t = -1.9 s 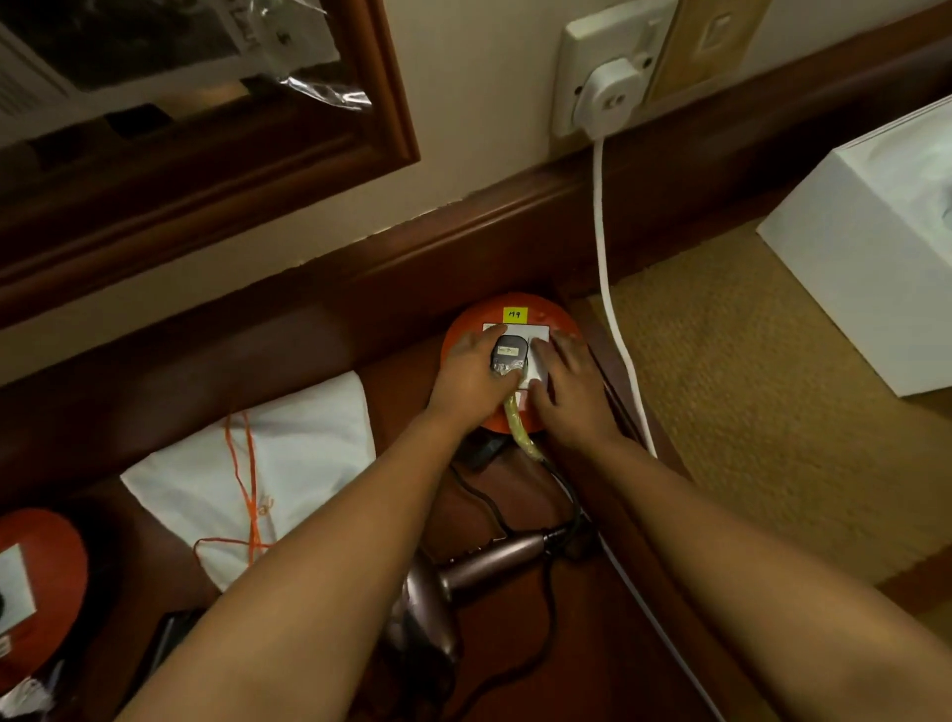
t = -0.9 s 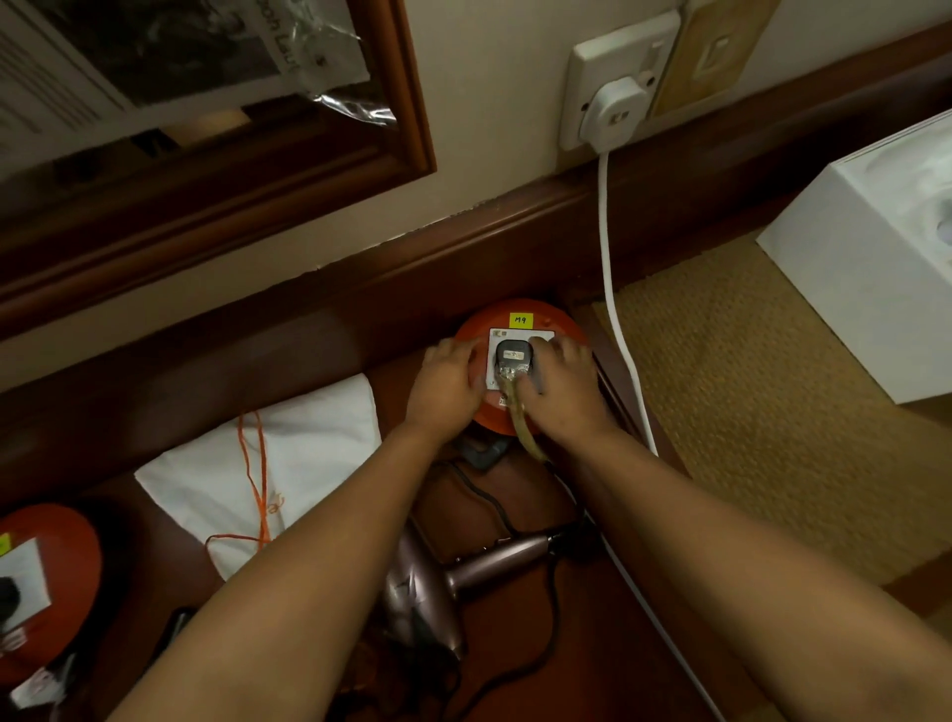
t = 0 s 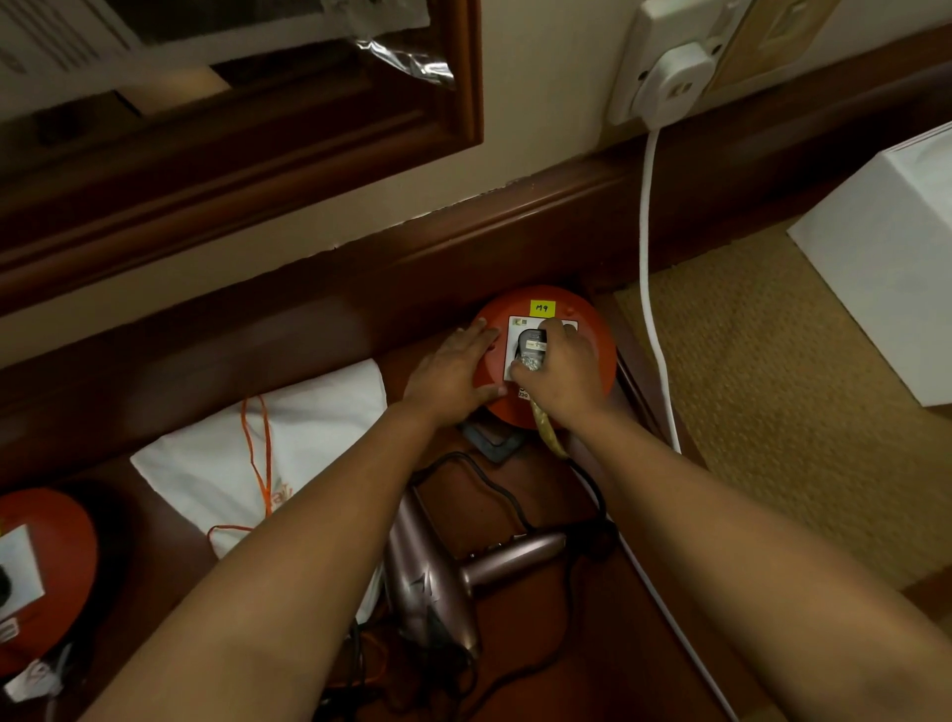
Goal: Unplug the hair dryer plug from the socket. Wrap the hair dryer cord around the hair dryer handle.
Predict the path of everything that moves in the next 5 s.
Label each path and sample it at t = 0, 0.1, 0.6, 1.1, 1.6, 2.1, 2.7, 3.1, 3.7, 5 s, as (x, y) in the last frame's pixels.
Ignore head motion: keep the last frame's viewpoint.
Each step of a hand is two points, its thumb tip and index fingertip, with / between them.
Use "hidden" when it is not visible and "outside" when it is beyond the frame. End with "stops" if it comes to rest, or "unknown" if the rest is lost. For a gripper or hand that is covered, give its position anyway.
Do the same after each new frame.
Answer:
metallic brown hair dryer with cord: (431, 581) (431, 581) (431, 581) (431, 581) (431, 581) (431, 581) (431, 581) (431, 581) (429, 573) (388, 555)
black plug with yellow tape: (533, 350) (533, 351) (545, 354) (590, 414) (598, 495) stops
left hand: (505, 386)/(494, 321) (505, 386)/(494, 321) (506, 386)/(493, 320) (490, 505)/(480, 451) (493, 576)/(480, 541) (343, 604)/(324, 571) (282, 708)/(302, 677) (329, 669)/(349, 642) (469, 597)/(455, 607) (496, 591)/(493, 539)
right hand: (510, 371)/(535, 339) (512, 371)/(535, 340) (520, 369)/(539, 343) (560, 433)/(597, 386) (596, 514)/(612, 486) (458, 581)/(457, 541) (320, 698)/(348, 699) (509, 665)/(499, 691) (680, 551)/(668, 561) (568, 558)/(528, 514)

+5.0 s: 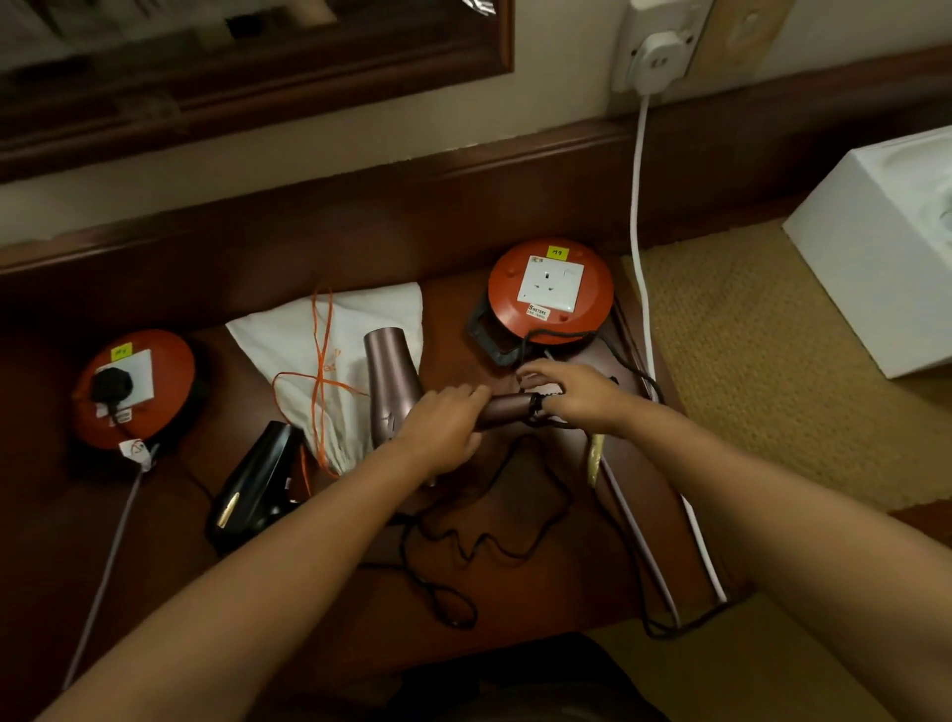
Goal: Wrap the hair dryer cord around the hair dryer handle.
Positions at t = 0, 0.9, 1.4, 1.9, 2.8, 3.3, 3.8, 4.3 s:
metallic brown hair dryer with cord: (405, 405) outside outside outside outside outside outside outside
left hand: (482, 431)/(486, 396) (23, 215)/outside outside outside outside outside outside outside
right hand: (540, 405)/(516, 376) (171, 130)/(147, 217) outside unknown

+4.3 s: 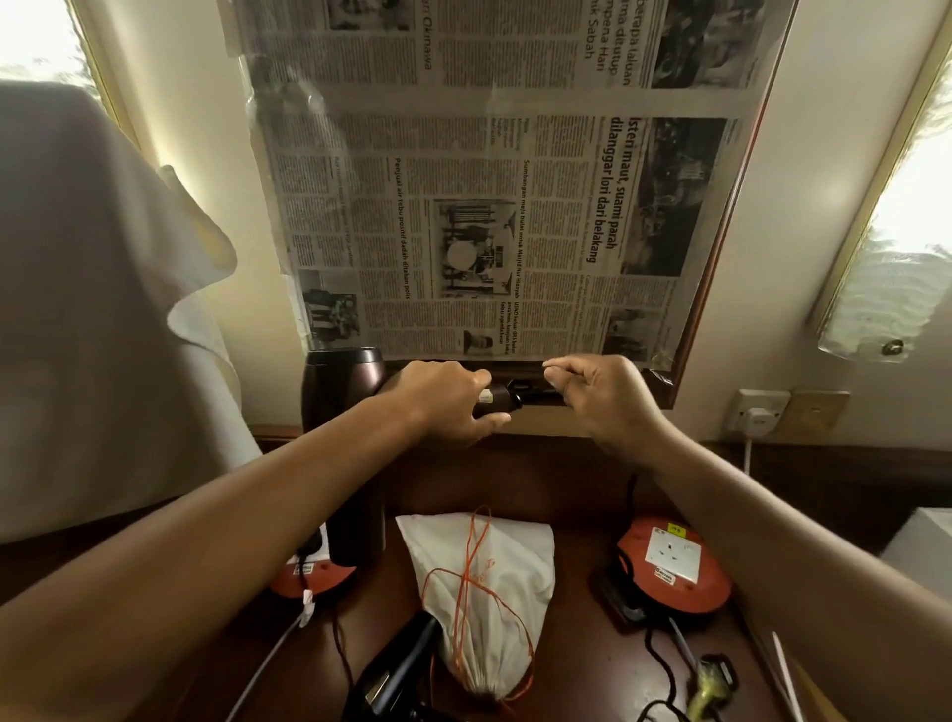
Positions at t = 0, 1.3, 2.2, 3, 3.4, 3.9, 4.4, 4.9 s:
metallic brown hair dryer with cord: (345, 409) (335, 398) (339, 396) (332, 379) (339, 384) (330, 373) (332, 374) (323, 382)
left hand: (512, 407)/(486, 374) (498, 412)/(488, 375) (509, 403)/(479, 375) (508, 368)/(485, 339) (520, 390)/(500, 351) (513, 412)/(492, 393) (511, 414)/(486, 396) (500, 392)/(462, 385)
right hand: (550, 368)/(538, 364) (541, 424)/(532, 450) (561, 358)/(563, 364) (540, 419)/(519, 457) (542, 410)/(525, 431) (564, 356)/(555, 360) (563, 341)/(557, 343) (547, 390)/(537, 363)

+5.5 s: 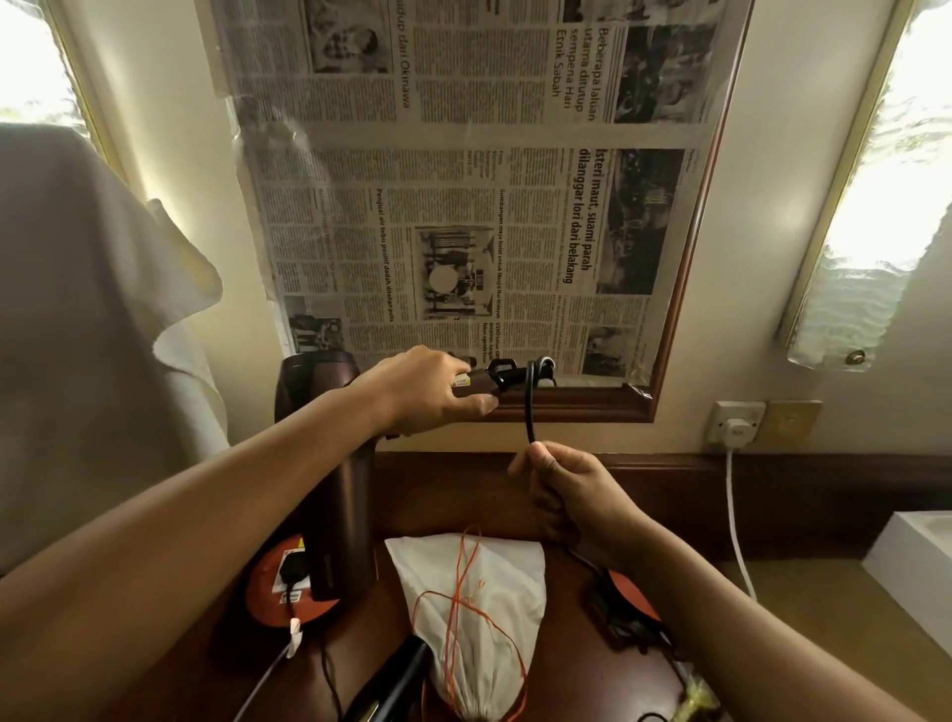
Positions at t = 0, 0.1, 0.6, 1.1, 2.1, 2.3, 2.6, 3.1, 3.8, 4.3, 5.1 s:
left hand: (498, 391)/(473, 370) (498, 393)/(472, 366) (494, 413)/(477, 384) (500, 450)/(485, 430) (490, 408)/(456, 410) (496, 404)/(467, 380) (492, 392)/(462, 371) (486, 390)/(461, 397) (489, 437)/(467, 424) (488, 422)/(462, 401) (491, 402)/(460, 381)
right hand: (530, 443)/(509, 471) (533, 446)/(509, 472) (537, 417)/(536, 462) (544, 383)/(548, 391) (527, 430)/(508, 421) (522, 448)/(509, 471) (523, 449)/(498, 473) (526, 444)/(531, 481) (544, 373)/(549, 383) (532, 346)/(533, 344) (520, 451)/(496, 435)

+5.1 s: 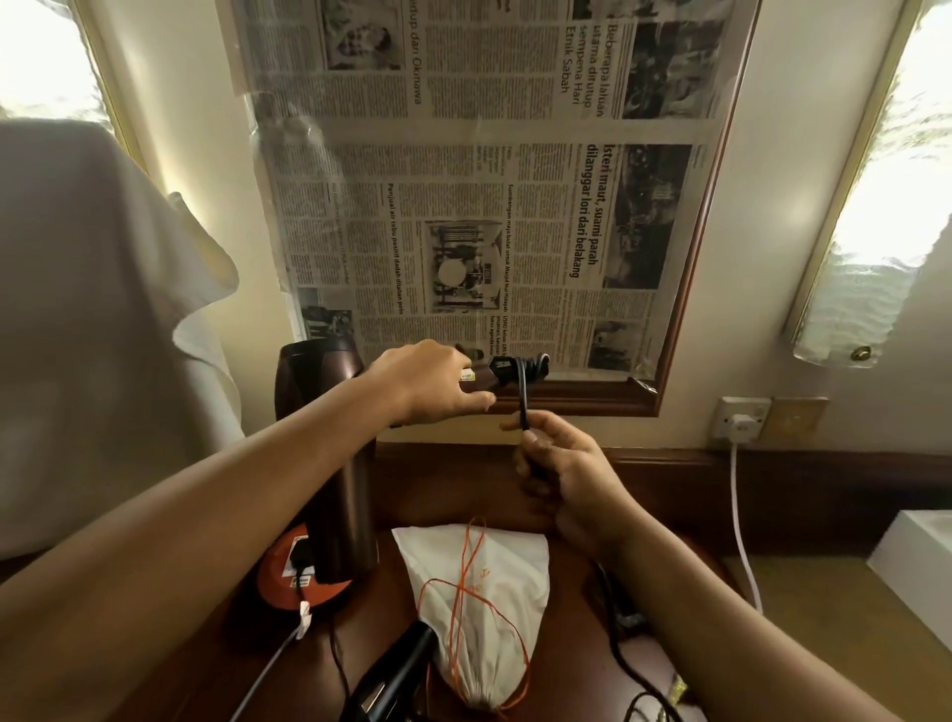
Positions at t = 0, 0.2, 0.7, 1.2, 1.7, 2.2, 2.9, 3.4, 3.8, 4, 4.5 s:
metallic brown hair dryer with cord: (324, 395) (330, 404) (323, 398) (321, 394) (318, 397) (323, 401) (317, 410) (332, 414) (331, 412) (331, 415) (337, 419)
left hand: (497, 390)/(467, 370) (509, 396)/(483, 382) (503, 391)/(480, 391) (501, 399)/(485, 392) (503, 427)/(480, 399) (500, 416)/(475, 386) (495, 410)/(469, 374) (507, 415)/(485, 399) (508, 417)/(498, 395) (502, 431)/(493, 403) (511, 450)/(491, 426)
right hand: (524, 437)/(501, 421) (515, 445)/(493, 446) (530, 409)/(525, 446) (535, 401)/(538, 429) (550, 362)/(550, 362) (520, 358)/(529, 368) (513, 437)/(502, 461) (519, 434)/(526, 478) (528, 421)/(540, 460) (545, 424)/(542, 440) (533, 391)/(535, 402)

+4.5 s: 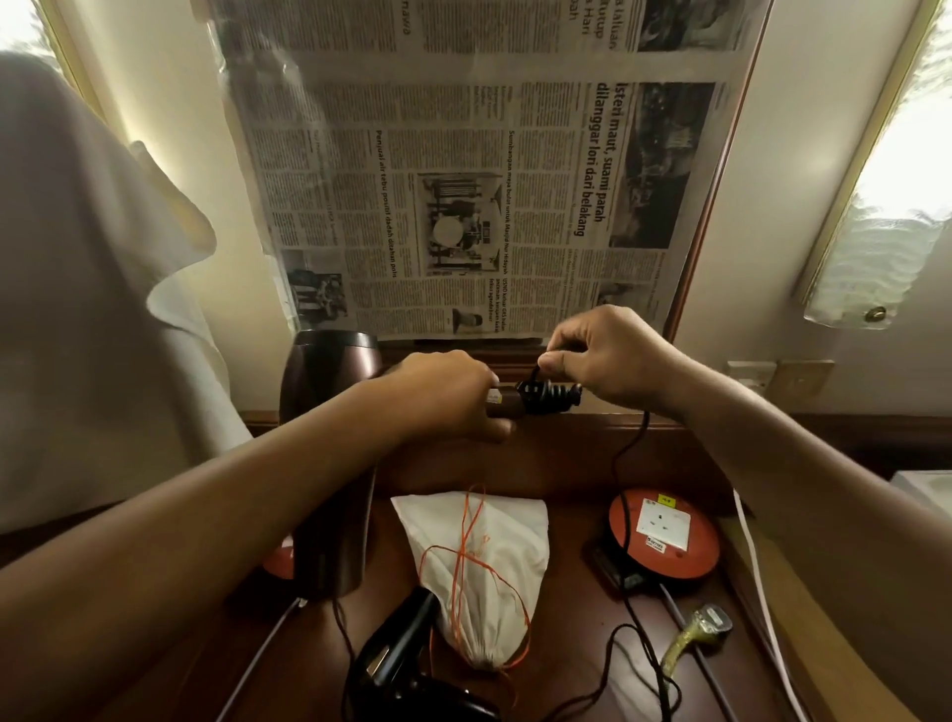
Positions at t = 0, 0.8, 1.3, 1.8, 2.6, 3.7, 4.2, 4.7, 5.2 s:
metallic brown hair dryer with cord: (330, 390) (364, 425) (440, 488) (440, 468) (409, 476) (407, 474) (404, 460) (408, 475) (409, 485)
left hand: (516, 420)/(494, 396) (537, 421)/(504, 401) (496, 421)/(474, 394) (413, 451)/(406, 453) (390, 446)/(393, 444) (388, 428)/(401, 440) (388, 412)/(398, 431) (399, 427)/(387, 418) (402, 434)/(380, 413)
right hand: (540, 358)/(542, 369) (569, 379)/(544, 388) (576, 386)/(560, 388) (603, 406)/(585, 411) (576, 434)/(560, 446) (575, 465)/(560, 517) (565, 494)/(562, 544) (563, 508)/(561, 547) (561, 499)/(560, 534)

